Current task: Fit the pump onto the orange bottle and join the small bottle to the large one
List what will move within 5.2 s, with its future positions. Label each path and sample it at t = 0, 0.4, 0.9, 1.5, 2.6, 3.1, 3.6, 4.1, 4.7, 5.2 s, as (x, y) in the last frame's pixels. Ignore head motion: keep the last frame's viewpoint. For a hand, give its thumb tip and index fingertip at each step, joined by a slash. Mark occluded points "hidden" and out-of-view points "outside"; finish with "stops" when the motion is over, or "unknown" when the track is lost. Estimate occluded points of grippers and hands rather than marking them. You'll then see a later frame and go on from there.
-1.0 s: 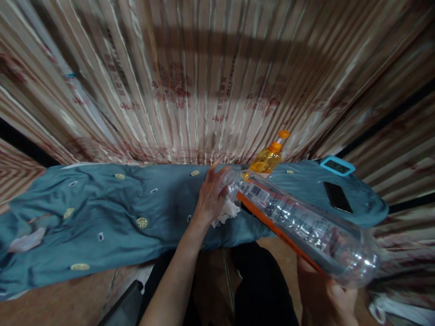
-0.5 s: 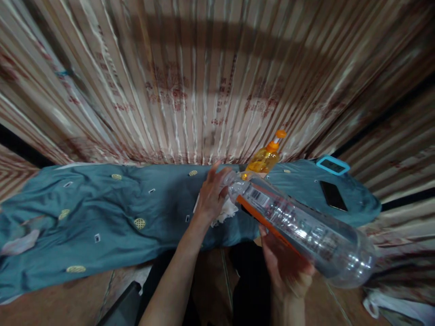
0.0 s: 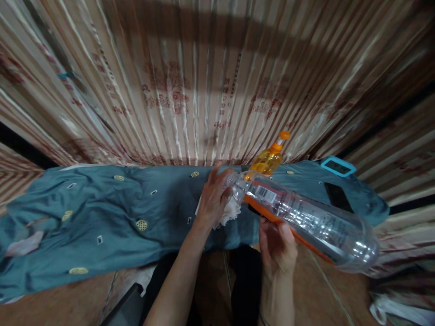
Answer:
large clear plastic bottle with orange label: (304, 220) (306, 219) (301, 213) (298, 205) (300, 207) (300, 210) (307, 217) (308, 222) (312, 225) (313, 229)
left hand: (232, 188)/(233, 172) (233, 187)/(233, 171) (234, 189)/(224, 167) (234, 193)/(216, 169) (233, 200)/(208, 178) (233, 200)/(210, 179) (232, 201)/(212, 179) (232, 202)/(214, 180) stops
right hand: (277, 223)/(282, 210) (280, 220)/(281, 202) (283, 216)/(284, 199) (285, 211)/(282, 201) (293, 211)/(285, 196) (289, 214)/(284, 200) (286, 220)/(285, 205) (282, 222)/(281, 211) (280, 225)/(283, 204) (280, 226)/(283, 201)

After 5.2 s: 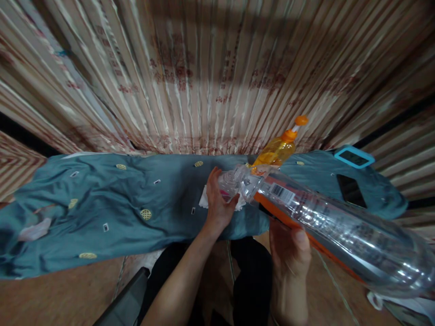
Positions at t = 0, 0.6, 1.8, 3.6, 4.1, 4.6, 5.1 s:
right hand: (292, 225)/(295, 197) (291, 225)/(296, 201) (289, 224)/(292, 201) (285, 223)/(288, 197) (283, 223)/(291, 198) (283, 221)/(286, 199) (281, 222)/(285, 200)

